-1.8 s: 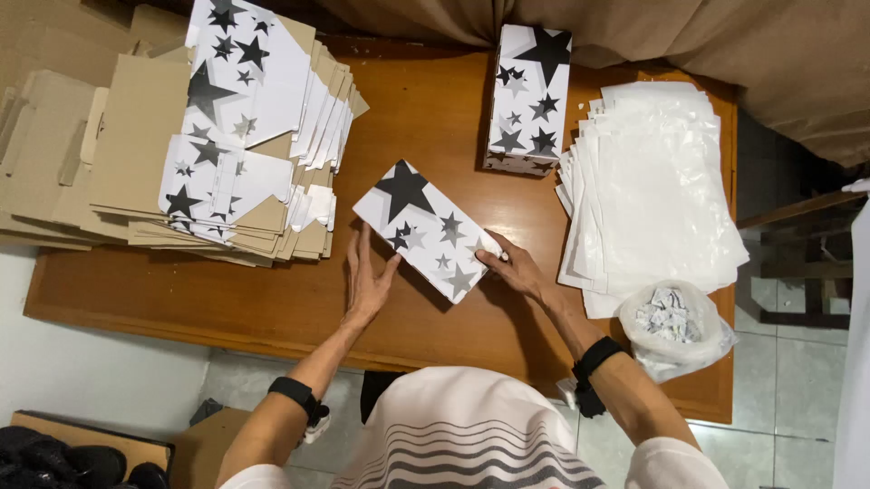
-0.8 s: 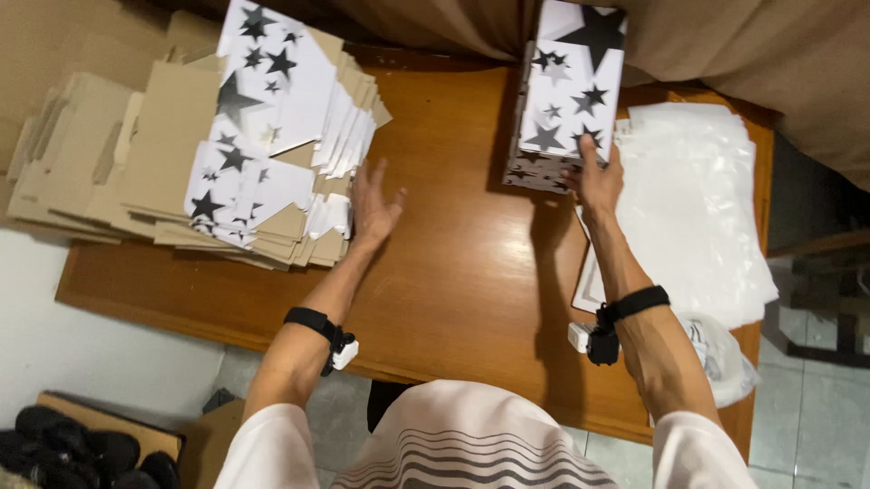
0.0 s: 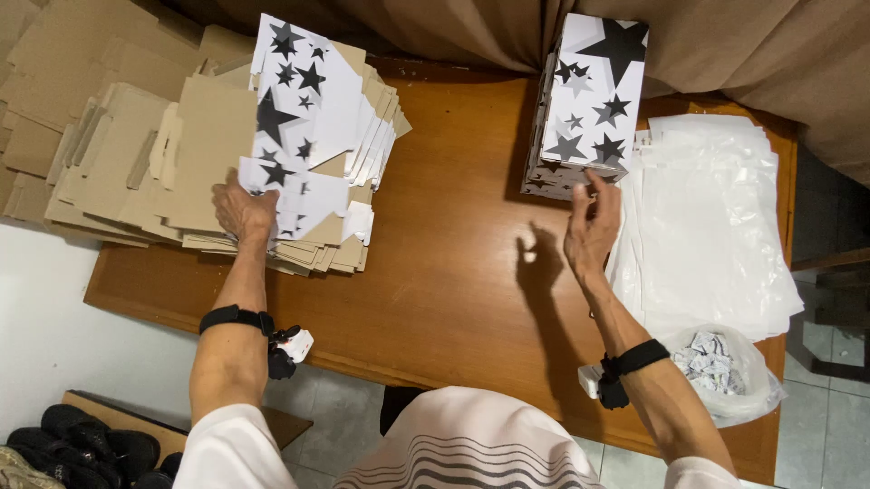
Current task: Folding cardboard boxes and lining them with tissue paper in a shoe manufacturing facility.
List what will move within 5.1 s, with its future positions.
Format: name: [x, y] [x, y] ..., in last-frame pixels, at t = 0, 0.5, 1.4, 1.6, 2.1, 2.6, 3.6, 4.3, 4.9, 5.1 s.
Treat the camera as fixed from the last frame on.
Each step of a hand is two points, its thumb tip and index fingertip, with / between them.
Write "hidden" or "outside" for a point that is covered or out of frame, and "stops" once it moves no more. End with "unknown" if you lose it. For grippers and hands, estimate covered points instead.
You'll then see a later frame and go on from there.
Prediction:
white star-patterned shoe box: [279, 133] [320, 151] [471, 272] [487, 294] [492, 299] stops
left hand: [278, 197]/[233, 173] [305, 205]/[305, 185] [392, 234]/[409, 233] [411, 239]/[414, 232] [426, 261]/[425, 258] [422, 268]/[419, 235] [450, 275]/[442, 250] [460, 284]/[440, 236] [444, 279]/[447, 259] [457, 290]/[445, 256]
right hand: [580, 189]/[587, 172] [485, 232]/[483, 220] [509, 308]/[527, 307] [502, 313]/[516, 300] [489, 306]/[525, 314] [488, 309]/[495, 255] [581, 294]/[576, 289] [541, 295]/[548, 286] [551, 269]/[574, 247] [529, 286]/[562, 259]

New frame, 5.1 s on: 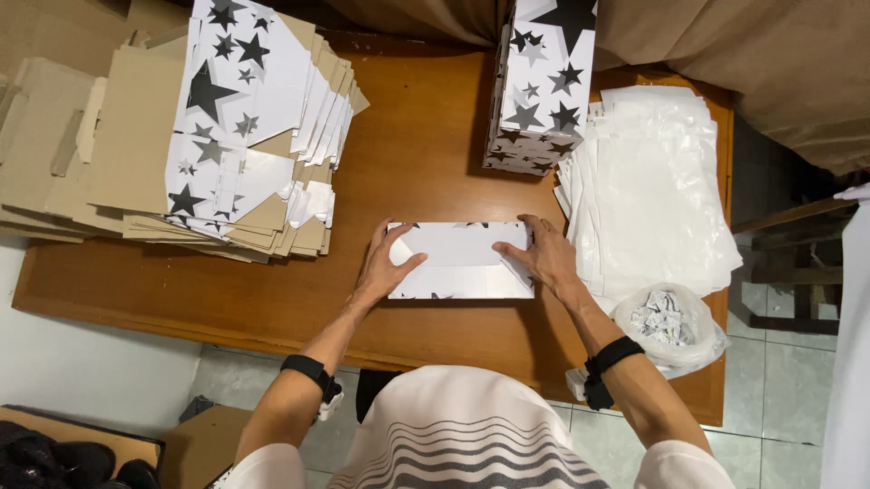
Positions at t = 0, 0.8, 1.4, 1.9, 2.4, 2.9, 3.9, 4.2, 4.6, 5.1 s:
white star-patterned shoe box: [459, 259] [456, 258] [435, 244] [444, 243] [457, 228] [458, 225] [463, 212] [453, 217] stops
white tissue paper sheet: [661, 190] [661, 190] [661, 190] [661, 190] [661, 190] [661, 190] [661, 190] [667, 172] [667, 175] [577, 196]
left hand: [423, 259]/[409, 227] [377, 235]/[379, 245] [349, 240]/[347, 243] [368, 242]/[360, 236] [384, 228]/[380, 215] [400, 293]/[421, 283] [410, 267]/[411, 243] [386, 257]/[375, 218] [387, 259]/[379, 217] [395, 222]/[386, 208]
right hand: [493, 248]/[523, 220] [534, 225]/[534, 240] [532, 220]/[516, 237] [521, 251]/[523, 241] [528, 245]/[537, 227] [507, 286]/[505, 283] [598, 233]/[607, 211] [620, 247]/[626, 235] [610, 245]/[619, 242] [541, 232]/[544, 227]

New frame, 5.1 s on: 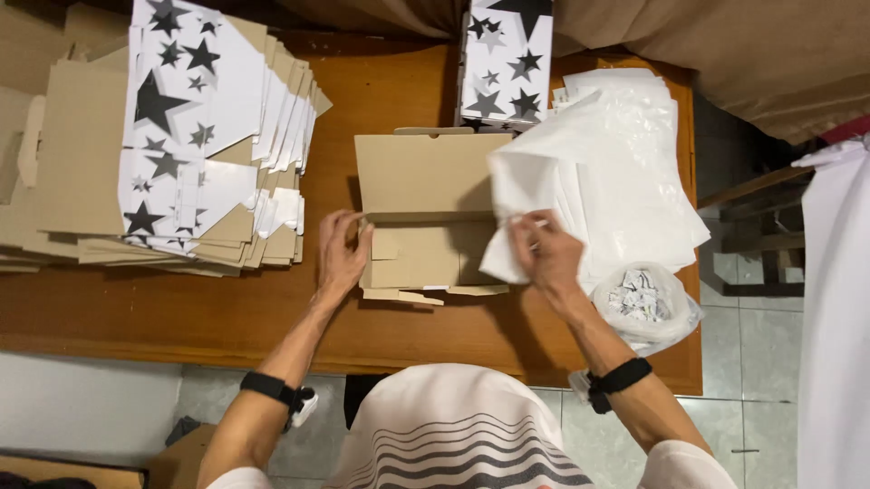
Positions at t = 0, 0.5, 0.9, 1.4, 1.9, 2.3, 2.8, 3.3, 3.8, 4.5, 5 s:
white star-patterned shoe box: [432, 224] [438, 224] [436, 226] [436, 227] [433, 218] [442, 212] [447, 210] [447, 216] [436, 227] [443, 236] [465, 262]
white tissue paper sheet: [546, 190] [434, 224] [436, 232] [434, 262] [459, 249] [481, 243] [488, 243] [486, 253] [452, 268] [463, 316] [463, 316]
small white silica gel packet: hidden hidden hidden hidden hidden hidden hidden [636, 246] [489, 236] hidden hidden
left hand: [371, 228]/[360, 215] [400, 228]/[368, 188] [407, 247]/[405, 227] [397, 283]/[409, 256] [410, 250]/[403, 235] [425, 235]/[432, 211] [423, 230]/[427, 207] [421, 222]/[421, 214] [415, 236]/[420, 228] [375, 261]/[372, 227] [400, 273]/[406, 253]
right hand: [515, 227]/[517, 223] [415, 257]/[422, 253] [439, 268]/[443, 260] [443, 275]/[449, 243] [495, 258]/[506, 264] [624, 260]/[633, 255] [631, 277]/[643, 261] [654, 246]/[648, 232] [481, 235]/[478, 224] [512, 278]/[525, 247] [524, 316]/[526, 290]

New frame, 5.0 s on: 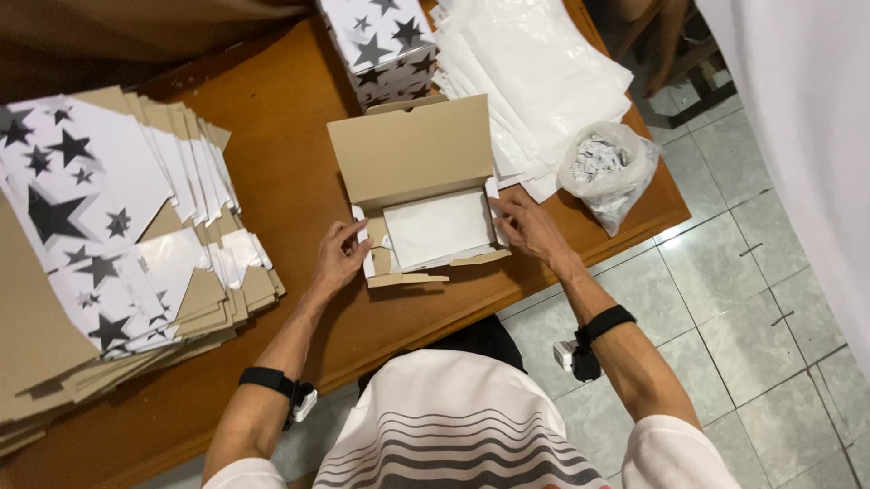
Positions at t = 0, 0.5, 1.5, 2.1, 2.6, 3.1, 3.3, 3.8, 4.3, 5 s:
white star-patterned shoe box: [423, 201] [424, 197] [423, 210] [429, 232] [430, 229] stops
left hand: [370, 243]/[367, 223] [383, 294]/[368, 242] [375, 273]/[338, 223] [388, 294]/[385, 248] [408, 280]/[410, 250] stops
right hand: [499, 222]/[490, 197] [495, 260]/[495, 209] [492, 201]/[485, 158] [467, 278]/[460, 238] [466, 267]/[460, 240] [467, 265]/[464, 241] [463, 277]/[450, 266] [460, 284]/[440, 264] [458, 288]/[441, 268] [456, 277]/[440, 267]

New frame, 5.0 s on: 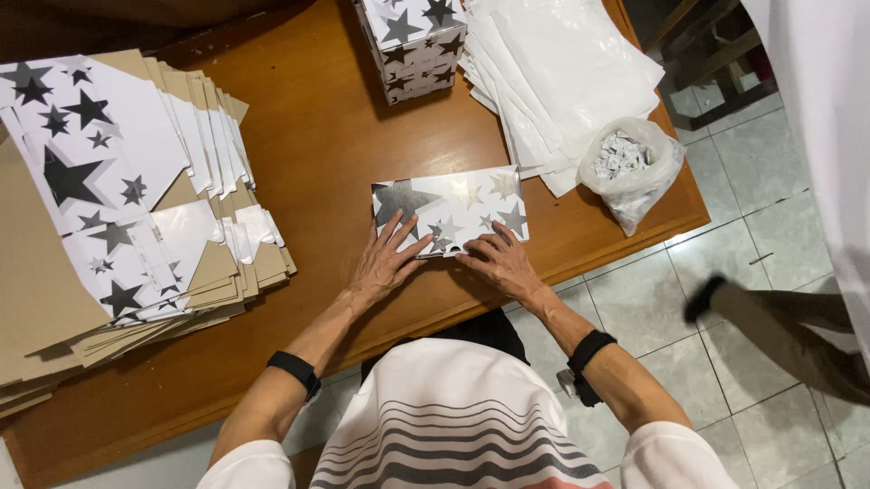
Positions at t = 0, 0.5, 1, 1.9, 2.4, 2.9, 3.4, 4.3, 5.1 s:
white star-patterned shoe box: [413, 23] [413, 23] [413, 23] [413, 23] [413, 23] [413, 23] [434, 139] [398, 32] [398, 32]
white star-patterned shoe box: [450, 212] [448, 211] [430, 203] [359, 137] outside outside [402, 29] [466, 156] outside
white star-patterned shoe box: [420, 75] [420, 75] [420, 75] [420, 75] [420, 75] [420, 75] [434, 141] [472, 231] [472, 231]
white star-patterned shoe box: [420, 91] [420, 91] [420, 91] [420, 91] [420, 91] [420, 91] [433, 147] [467, 234] [467, 234]
left hand: [423, 268]/[433, 239] [428, 271]/[434, 239] [398, 247]/[408, 224] [396, 219]/[336, 190] outside [350, 54]/[350, 68] [372, 133]/[368, 128] [474, 268]/[430, 233] outside
right hand: [472, 268]/[456, 256] [462, 262]/[456, 249] [487, 210]/[492, 181] [453, 208]/[436, 180] [442, 13]/outside [477, 36]/[455, 74] [478, 107]/[457, 113] [535, 239]/[544, 184] outside

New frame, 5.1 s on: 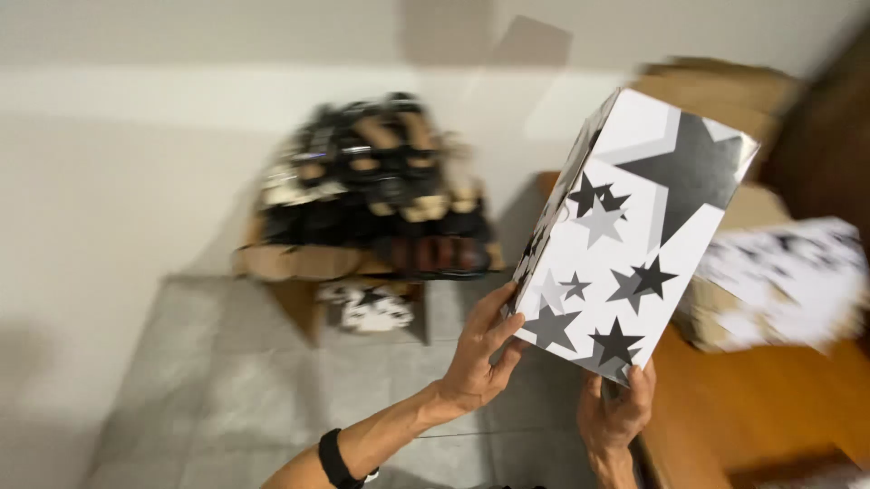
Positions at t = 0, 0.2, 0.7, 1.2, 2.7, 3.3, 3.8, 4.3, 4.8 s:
white star-patterned shoe box: [632, 231] [477, 154] outside outside hidden hidden hidden hidden hidden
left hand: [527, 347]/[524, 317] [408, 293]/[390, 263] [174, 101]/[96, 29] outside [269, 165]/[268, 134] [488, 449]/[515, 447] outside outside outside
right hand: [596, 365]/[637, 368] [486, 291]/[514, 281] [264, 100]/[260, 49] outside [282, 144]/[271, 104] outside outside outside outside

